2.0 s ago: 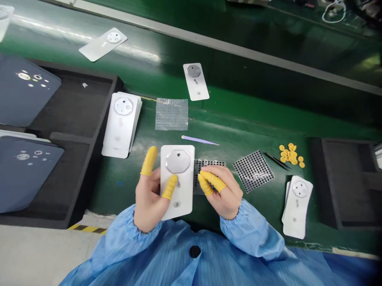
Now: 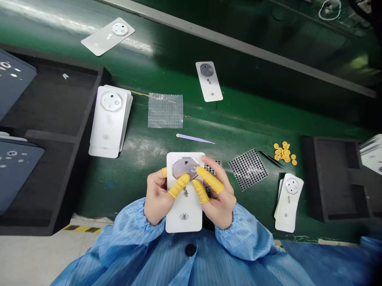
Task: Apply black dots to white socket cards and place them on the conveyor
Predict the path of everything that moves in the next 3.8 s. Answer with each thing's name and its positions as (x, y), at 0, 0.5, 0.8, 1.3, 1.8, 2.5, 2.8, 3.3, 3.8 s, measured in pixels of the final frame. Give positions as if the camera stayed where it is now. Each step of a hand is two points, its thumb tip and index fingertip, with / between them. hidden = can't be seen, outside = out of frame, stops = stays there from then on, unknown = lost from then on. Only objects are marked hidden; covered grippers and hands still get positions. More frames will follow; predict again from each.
white card with octagonal socket: (184, 191) (176, 187) (172, 185) (172, 185) (172, 185) (193, 194) (192, 193) (199, 196) (197, 197)
clear sheet of black dot stickers: (211, 176) (204, 173) (206, 172) (202, 177) stops
right hand: (196, 183)/(199, 170) (200, 179)/(196, 172) (202, 182)/(199, 174) (200, 179)/(193, 174) (200, 168)/(196, 166) (195, 202)/(190, 187) (191, 199)/(187, 179) (208, 188)/(201, 171) (207, 181)/(213, 165)

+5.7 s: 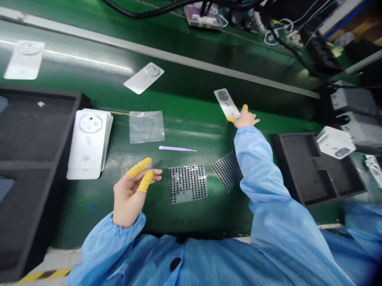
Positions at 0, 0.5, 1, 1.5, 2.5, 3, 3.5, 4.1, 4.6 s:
white card with octagonal socket: (227, 105) (151, 154) (155, 175) (175, 183) (167, 185) (167, 186) (167, 187) (167, 191) (165, 194)
left hand: (158, 173)/(155, 165) (151, 161)/(126, 142) (162, 177)/(158, 172) (182, 186)/(182, 183) (169, 189)/(153, 165) (176, 199)/(160, 171) (175, 197)/(158, 170) (172, 189)/(170, 176) (170, 184)/(171, 183)
right hand: (230, 119)/(244, 106) (178, 191)/(182, 176) (186, 189)/(183, 179) (187, 191)/(182, 184) (179, 181)/(170, 173) (176, 189)/(166, 179) (176, 194)/(167, 176) (183, 181)/(188, 159) (179, 186)/(180, 170)

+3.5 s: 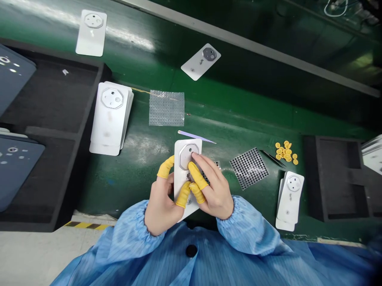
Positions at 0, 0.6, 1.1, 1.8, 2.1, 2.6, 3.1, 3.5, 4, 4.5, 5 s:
white card with octagonal socket: (188, 179) (191, 185) (187, 187) (157, 182) (185, 196) (185, 196) (165, 180) (191, 193) (194, 197) (191, 191) (189, 199)
clear sheet of black dot stickers: (209, 172) (209, 172) (209, 172) (205, 179) (203, 183) (205, 184) (218, 172) stops
left hand: (193, 189)/(177, 159) (194, 182)/(191, 167) (190, 176)/(190, 175) (162, 166)/(157, 153) (195, 183)/(197, 178) (193, 184)/(196, 180) (169, 180)/(165, 162) (188, 195)/(195, 181) (194, 197)/(202, 189) (186, 196)/(192, 186) (198, 183)/(195, 178)
right hand: (195, 186)/(189, 167) (203, 175)/(214, 152) (198, 178)/(204, 163) (206, 181)/(204, 174) (203, 185)/(199, 177) (198, 182)/(191, 178) (199, 175)/(197, 171) (193, 196)/(187, 182) (195, 200)/(191, 184) (194, 191)/(187, 174) (205, 178)/(213, 159)

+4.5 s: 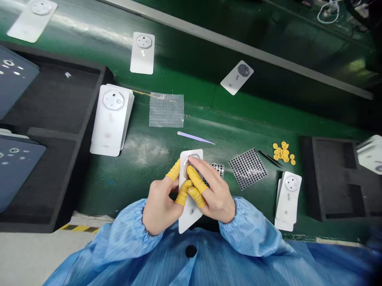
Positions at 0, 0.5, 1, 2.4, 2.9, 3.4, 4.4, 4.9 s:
white card with octagonal socket: (191, 190) (189, 196) (193, 192) hidden hidden (290, 193) stops
white card with octagonal socket: (237, 77) (237, 77) (237, 77) (259, 81) (265, 77) (244, 103) (185, 180) (185, 180)
clear sheet of black dot stickers: (216, 172) (216, 172) (216, 172) (216, 172) (216, 172) (205, 178) (205, 175) (205, 175)
left hand: (186, 195)/(192, 185) (197, 181)/(194, 177) (192, 174)/(196, 172) (185, 157)/(182, 151) (181, 152)/(177, 146) unknown
right hand: (194, 190)/(187, 173) (204, 177)/(212, 158) (204, 172)/(209, 153) (246, 85)/(262, 80) (262, 73)/(266, 75) (193, 182)/(193, 173) (200, 178)/(196, 171) (198, 176)/(191, 169)

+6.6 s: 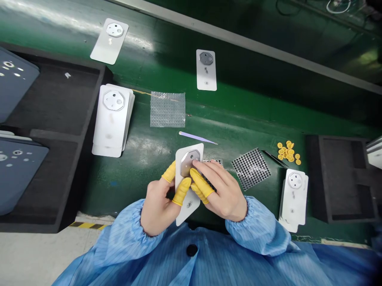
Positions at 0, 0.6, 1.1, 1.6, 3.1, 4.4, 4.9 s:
white card with octagonal socket: (189, 184) (191, 186) (191, 188) (191, 183) (160, 177) (183, 182) (188, 184)
clear sheet of black dot stickers: (214, 165) hidden hidden hidden (206, 178) (217, 168) (217, 168)
left hand: (185, 188)/(188, 184) (193, 184)/(186, 157) (194, 179)/(190, 161) (191, 181)/(190, 158) (166, 166)/(160, 152) (177, 181)/(170, 152) (180, 188)/(191, 168)
right hand: (198, 188)/(193, 182) (202, 193)/(193, 175) (200, 192)/(197, 177) (203, 188)/(202, 184) (206, 181)/(202, 174) (199, 175)/(185, 167) (191, 186)/(187, 172)

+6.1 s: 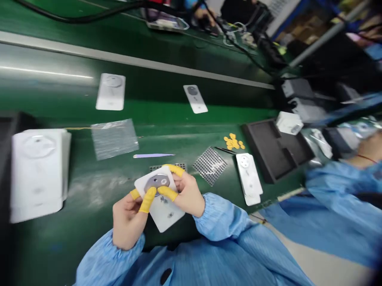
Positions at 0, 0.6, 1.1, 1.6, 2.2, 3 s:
white card with octagonal socket: (161, 198) hidden hidden (243, 174) stops
white card with octagonal socket: (195, 98) (195, 98) (203, 97) (94, 187) (145, 201) (135, 198)
clear sheet of black dot stickers: (168, 169) (168, 169) (168, 169) (168, 181) (161, 176) (162, 182)
left hand: (162, 195)/(158, 190) (146, 184)/(143, 173) (138, 181)/(135, 174) (110, 182)/(92, 169) (155, 191)/(155, 188) (141, 196)/(141, 184)
right hand: (160, 194)/(165, 167) (229, 128)/(236, 121) (209, 93)/(211, 100) (158, 204)/(158, 195) (162, 194)/(155, 191) (164, 181)/(160, 182)

